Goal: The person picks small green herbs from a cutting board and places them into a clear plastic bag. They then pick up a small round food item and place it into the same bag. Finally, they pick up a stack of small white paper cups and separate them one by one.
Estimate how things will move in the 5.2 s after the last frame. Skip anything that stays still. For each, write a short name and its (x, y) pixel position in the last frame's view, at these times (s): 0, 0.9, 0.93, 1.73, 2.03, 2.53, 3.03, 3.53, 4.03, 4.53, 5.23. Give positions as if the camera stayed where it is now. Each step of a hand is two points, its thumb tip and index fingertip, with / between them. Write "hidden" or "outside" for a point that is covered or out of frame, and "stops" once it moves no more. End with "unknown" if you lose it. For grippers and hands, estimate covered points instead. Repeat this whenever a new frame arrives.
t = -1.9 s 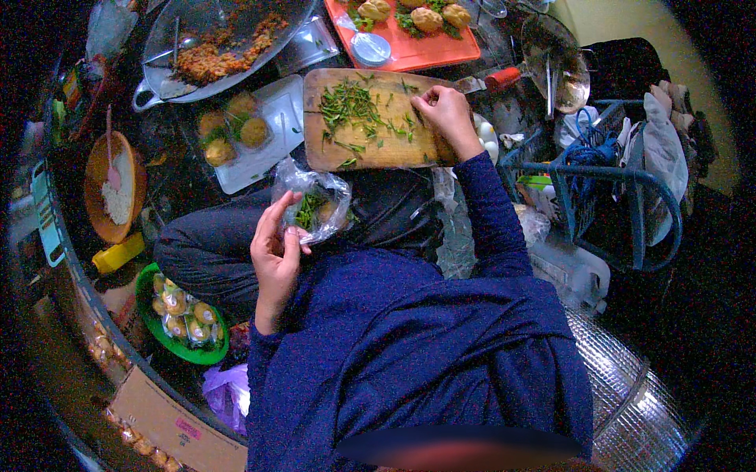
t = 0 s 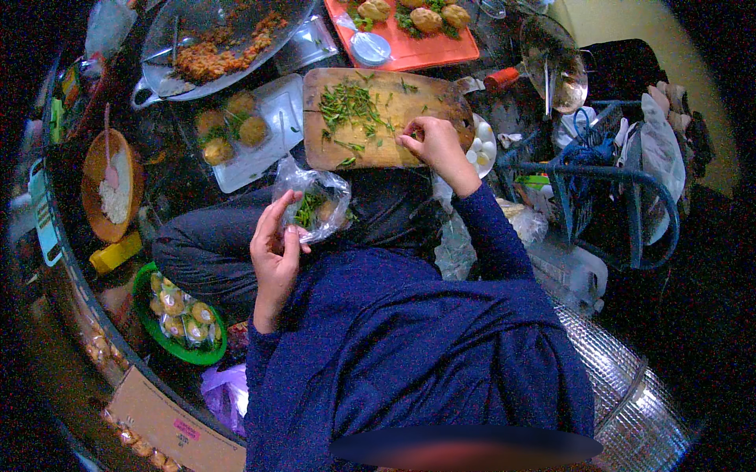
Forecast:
clear plastic bag of herbs: (314, 204) (314, 204) (314, 205) (314, 204) (315, 205) (314, 205) (290, 190) (312, 206) stops
right hand: (399, 137)/(410, 133) (403, 133)/(421, 138) (403, 133)/(421, 137) (378, 158)/(398, 146) (366, 170)/(383, 154) (370, 166)/(382, 160) (317, 221)/(308, 215) (376, 122)/(380, 115) (356, 149)/(357, 143) (343, 179)/(336, 165) (355, 170)/(362, 163)

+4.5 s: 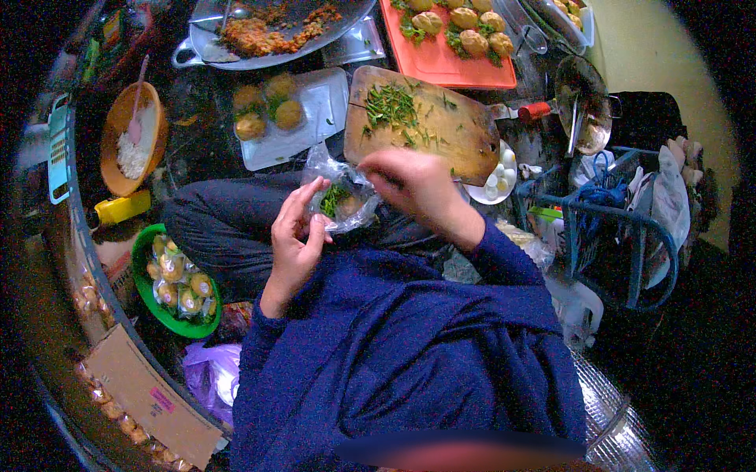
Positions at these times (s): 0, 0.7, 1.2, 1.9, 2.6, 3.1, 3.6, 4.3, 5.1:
right hand: (376, 178)/(372, 162) (386, 172)/(393, 166) (404, 117)/(400, 108) (373, 161)/(379, 155) (375, 126)/(377, 120) (378, 133)/(373, 126) (365, 152)/(368, 144) (395, 137)/(400, 130) (369, 152)/(364, 140)

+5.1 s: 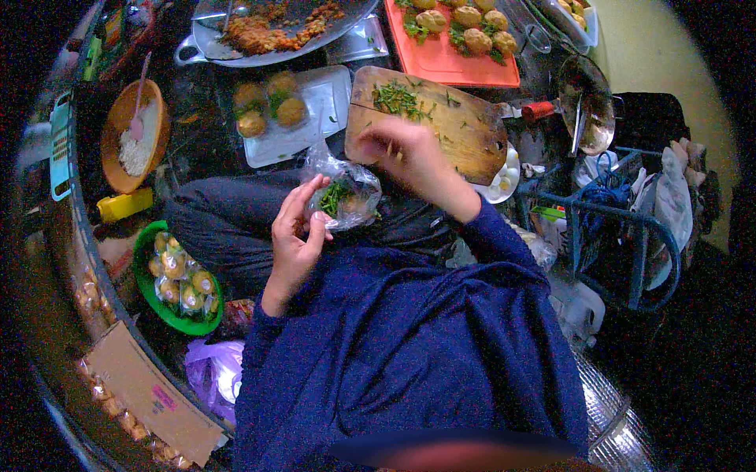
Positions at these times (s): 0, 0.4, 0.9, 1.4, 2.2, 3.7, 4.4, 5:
clear plastic bag of herbs: (344, 192) (342, 191) (343, 193) (334, 195) (343, 193) (293, 232) (211, 291) (219, 285)
wooden cutting board: (425, 123) (425, 123) (425, 123) (425, 123) (425, 123) (395, 68) (66, 210) (64, 239)
chopped green herbs: (397, 100) (391, 100) (390, 105) (401, 116) stops
left hand: (319, 212)/(319, 175) (317, 211)/(317, 174) (316, 210)/(317, 174) (318, 210)/(319, 174) (318, 211)/(318, 174) (268, 251)/(255, 211) (207, 313)/(184, 291) (217, 305)/(200, 285)
right hand: (371, 149)/(367, 138) (399, 107)/(399, 101) (385, 101)/(393, 98) (354, 181)/(350, 170) (428, 129)/(428, 121) (502, 93)/(480, 86) (88, 147)/(95, 149) (67, 201)/(79, 196)

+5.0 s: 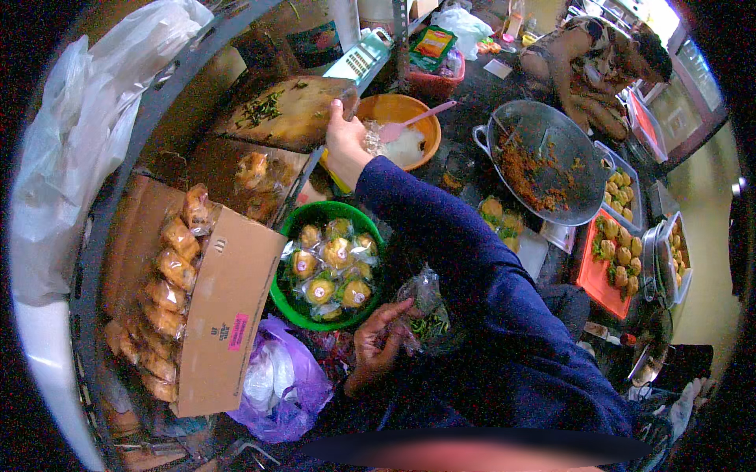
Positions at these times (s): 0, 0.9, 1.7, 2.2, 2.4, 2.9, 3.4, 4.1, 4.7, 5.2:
clear plastic bag of herbs: (428, 316) (420, 308) (534, 343) (546, 320) (550, 311) (509, 301) (520, 337) (520, 344) (527, 343) (536, 316)
round bun in clear wrapper: hidden hidden (508, 339) (508, 339) (508, 339) (509, 339) (544, 322) (508, 254) (482, 253) (482, 253)
left hand: (402, 326)/(408, 302) (383, 318)/(384, 286) (512, 329)/(522, 288) (546, 316)/(557, 279) (551, 302)/(562, 263) (492, 293)/(500, 258) (494, 334)/(512, 313) (504, 376)/(532, 366) (506, 361)/(536, 345) (516, 313)/(535, 291)
right hand: (333, 101)/(332, 113) (338, 126)/(343, 135) (515, 376)/(530, 353) (527, 371)/(535, 366) (540, 382)/(541, 381) (533, 348)/(541, 342) (556, 331)/(561, 328) (516, 247)/(517, 244) (517, 250)/(518, 246) (536, 263)/(538, 257)

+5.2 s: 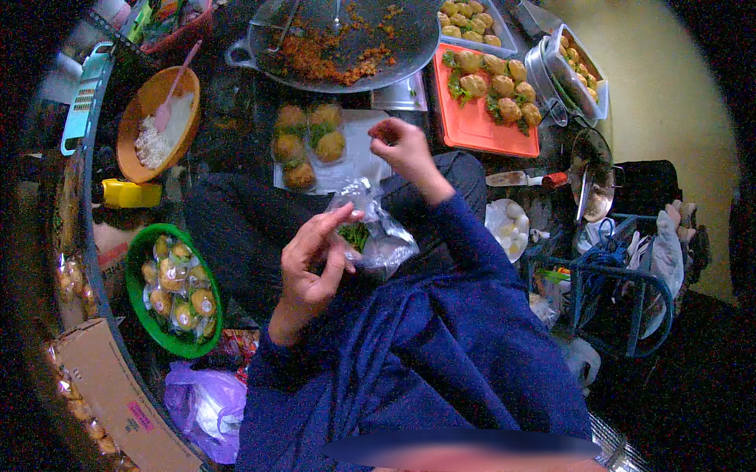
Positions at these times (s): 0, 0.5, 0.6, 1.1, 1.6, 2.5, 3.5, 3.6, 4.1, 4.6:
clear plastic bag of herbs: (371, 234) (363, 216) (367, 220) (368, 215) (369, 217) (359, 211) (329, 245) (327, 272) (357, 249) (402, 223)
left hand: (339, 245)/(349, 203) (329, 237)/(333, 194) (331, 237)/(339, 197) (336, 236)/(345, 198) (332, 239)/(339, 201) (326, 236)/(329, 195) (289, 280)/(285, 235) (303, 295)/(291, 244) (375, 272)/(371, 251) (388, 269)/(385, 265)
right hand: (372, 147)/(373, 138) (398, 117)/(400, 111) (396, 104)/(406, 90) (394, 106)/(398, 100) (405, 93)/(407, 91) (400, 111)/(402, 112) (350, 248)/(354, 223) (340, 260)/(335, 237) (333, 232)/(363, 226) (405, 258)/(377, 234)

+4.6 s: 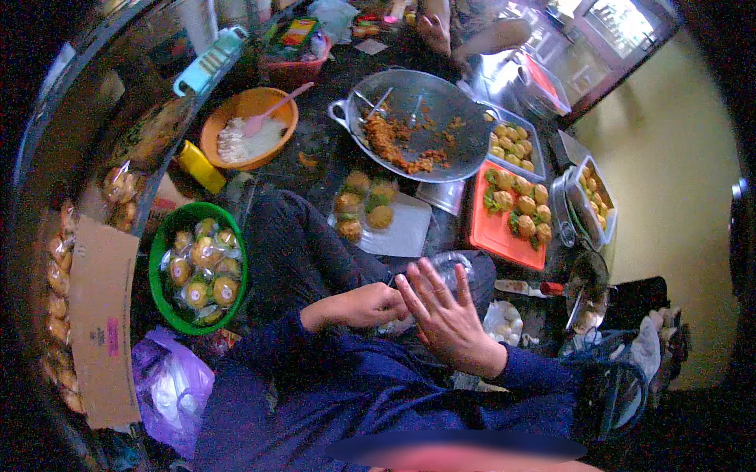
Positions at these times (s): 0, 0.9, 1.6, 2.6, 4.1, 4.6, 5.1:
clear plastic bag of herbs: (431, 281) (383, 309) (391, 305) (380, 291) (366, 296) (370, 290) (369, 307)
left hand: (408, 316)/(403, 316) (390, 308)/(398, 300) (385, 315)/(392, 304) (371, 298)/(375, 289) (359, 302)/(362, 289) (358, 293)/(360, 289) (358, 284)/(373, 269)
right hand: (426, 307)/(414, 278) (402, 313)/(398, 305) (395, 314)/(389, 282) (382, 319)/(371, 307) (365, 310)/(358, 285) (366, 300)/(373, 280) (365, 275)/(373, 271)

